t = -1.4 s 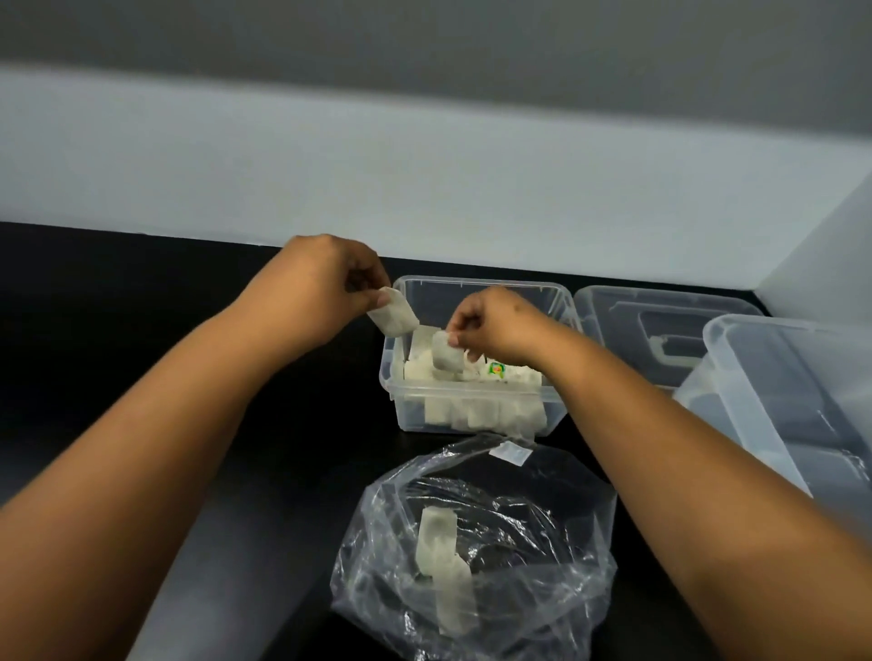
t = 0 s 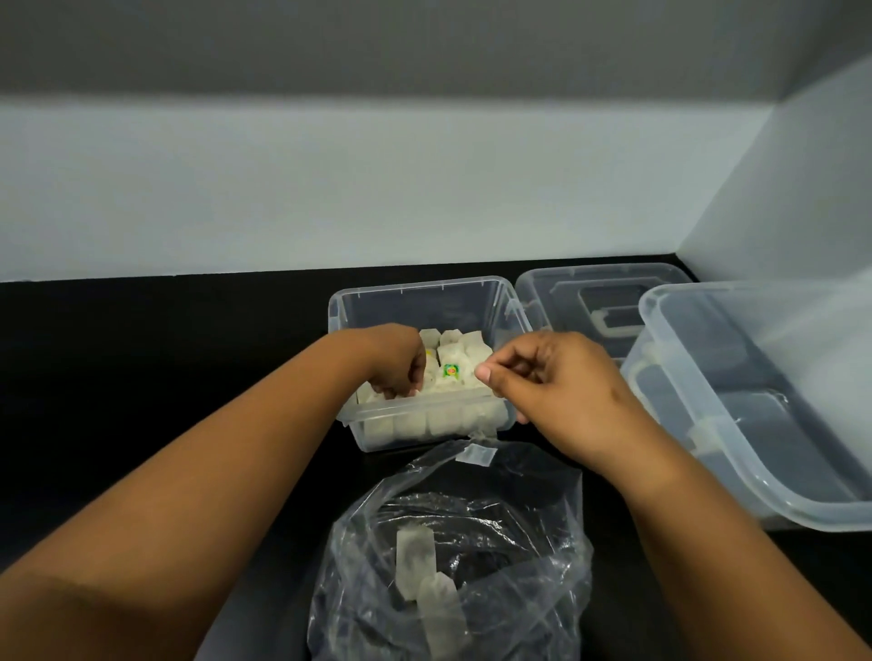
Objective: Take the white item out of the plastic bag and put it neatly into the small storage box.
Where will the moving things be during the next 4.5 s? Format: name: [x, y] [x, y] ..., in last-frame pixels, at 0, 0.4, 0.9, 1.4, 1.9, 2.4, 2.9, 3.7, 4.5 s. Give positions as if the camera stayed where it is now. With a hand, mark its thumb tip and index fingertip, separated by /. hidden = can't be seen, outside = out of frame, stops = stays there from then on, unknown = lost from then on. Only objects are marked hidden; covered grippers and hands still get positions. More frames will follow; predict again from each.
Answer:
white tea bag: [414, 560] [414, 560] [414, 560] [415, 577] [420, 576] [428, 539] [418, 364] [409, 361] hidden
white tea bag: [441, 615] [441, 615] [441, 615] [441, 615] [446, 551] [455, 500] [463, 340] [455, 369] hidden
left hand: [405, 387]/[413, 390] [427, 343]/[419, 341] [413, 588]/[422, 569] [418, 616]/[407, 567] [422, 600]/[414, 578] [435, 543]/[424, 530] [413, 347]/[407, 348] [408, 345]/[408, 344] [457, 378]/[453, 365]
right hand: [476, 365]/[486, 379] [463, 426]/[470, 430] [448, 583]/[437, 588] [438, 614]/[443, 604] [469, 550]/[472, 553] [475, 501]/[481, 503] [481, 325]/[479, 326] [454, 371]/[452, 361] [533, 342]/[540, 348]

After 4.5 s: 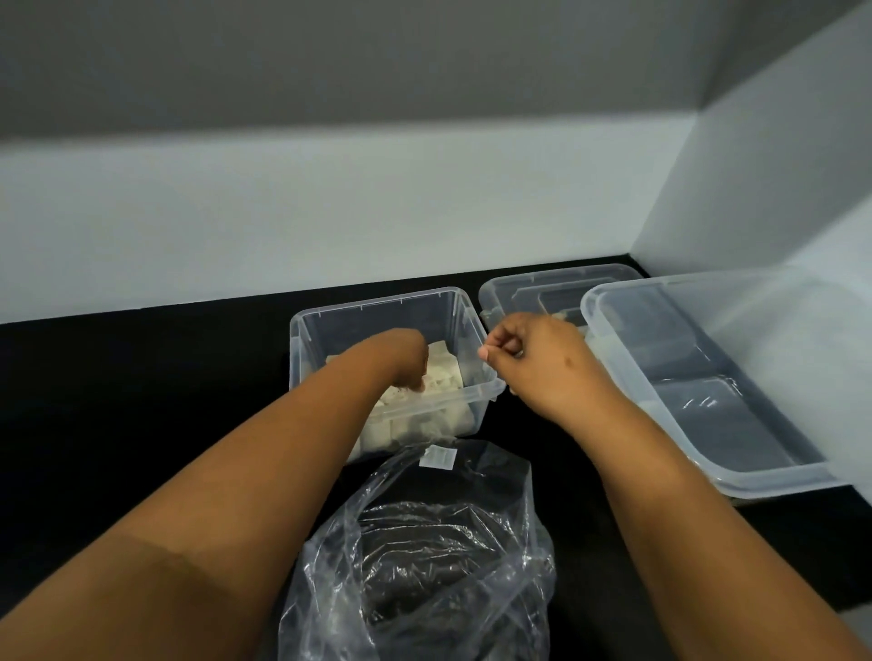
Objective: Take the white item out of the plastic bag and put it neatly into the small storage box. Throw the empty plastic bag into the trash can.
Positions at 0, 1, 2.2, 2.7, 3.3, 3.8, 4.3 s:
left hand: [421, 387]/[417, 375] [366, 529]/[345, 496] outside outside outside outside outside
right hand: [480, 347]/[488, 351] [517, 554]/[523, 483] outside outside outside outside outside

